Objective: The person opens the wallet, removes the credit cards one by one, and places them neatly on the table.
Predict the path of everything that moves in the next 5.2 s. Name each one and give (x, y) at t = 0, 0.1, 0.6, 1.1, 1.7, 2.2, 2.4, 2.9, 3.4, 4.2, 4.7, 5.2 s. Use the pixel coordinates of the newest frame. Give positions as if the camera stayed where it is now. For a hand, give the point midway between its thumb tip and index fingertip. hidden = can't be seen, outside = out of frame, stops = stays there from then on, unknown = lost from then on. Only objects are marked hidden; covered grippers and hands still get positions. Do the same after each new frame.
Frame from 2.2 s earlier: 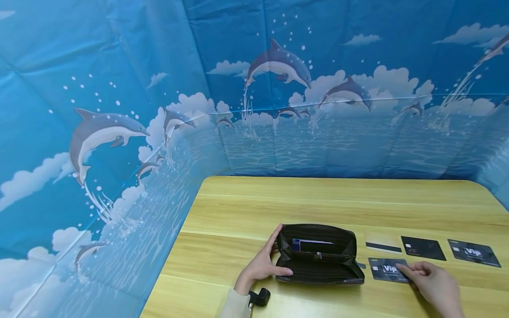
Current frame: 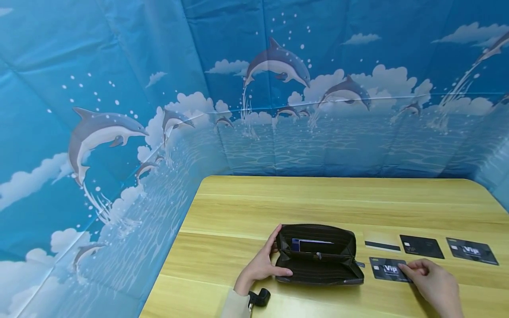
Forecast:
right hand: (415, 266) (416, 266) (403, 246) (343, 234) (323, 250) (324, 250) (325, 252) (327, 251) (331, 249) stops

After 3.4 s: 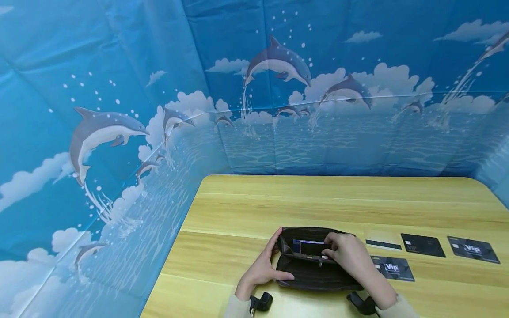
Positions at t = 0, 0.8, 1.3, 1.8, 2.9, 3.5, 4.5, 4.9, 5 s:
plain glossy black card: (314, 250) (315, 249) (316, 248) (314, 244) (317, 241) (317, 238) (321, 232) (324, 227) (324, 227)
right hand: (331, 248) (333, 247) (333, 247) (332, 245) (333, 243) (334, 238) (337, 233) stops

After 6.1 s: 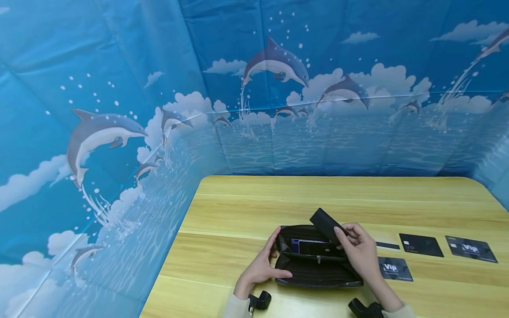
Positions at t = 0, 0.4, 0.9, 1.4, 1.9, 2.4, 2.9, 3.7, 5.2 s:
plain glossy black card: (329, 227) (340, 224) (366, 223) (405, 233) (426, 251) (437, 267) (442, 275) (439, 275) (436, 276)
right hand: (345, 230) (358, 225) (380, 229) (421, 235) (448, 249) (464, 267) (468, 277) (471, 280) (466, 279)

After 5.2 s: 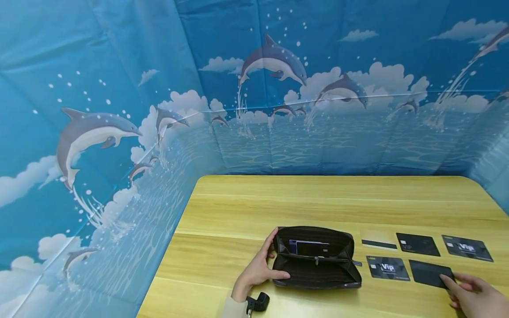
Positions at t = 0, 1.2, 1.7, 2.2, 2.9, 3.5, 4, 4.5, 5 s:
right hand: (462, 278) (453, 263) (350, 231) (320, 243) (325, 243) (329, 247) stops

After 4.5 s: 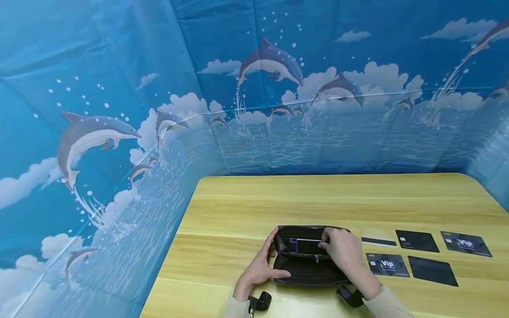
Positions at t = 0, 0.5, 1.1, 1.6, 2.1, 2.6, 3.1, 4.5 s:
black VIP card with chip: (312, 247) (312, 246) (311, 240) (310, 237) (310, 235) stops

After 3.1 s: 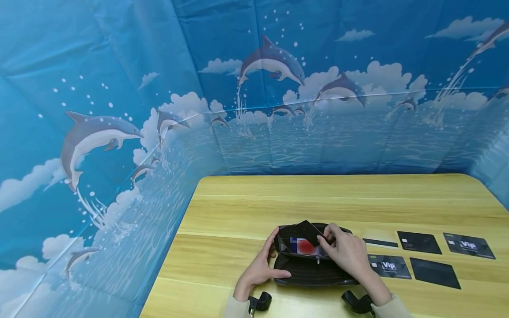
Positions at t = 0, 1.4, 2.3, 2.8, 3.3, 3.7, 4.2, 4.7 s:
black VIP card with chip: (311, 235) (314, 234) (316, 234) (324, 241) (330, 235) (332, 233) (370, 229) (418, 238)
right hand: (330, 238) (329, 238) (332, 236) (337, 232) (343, 229) (346, 229) (385, 226) (437, 236)

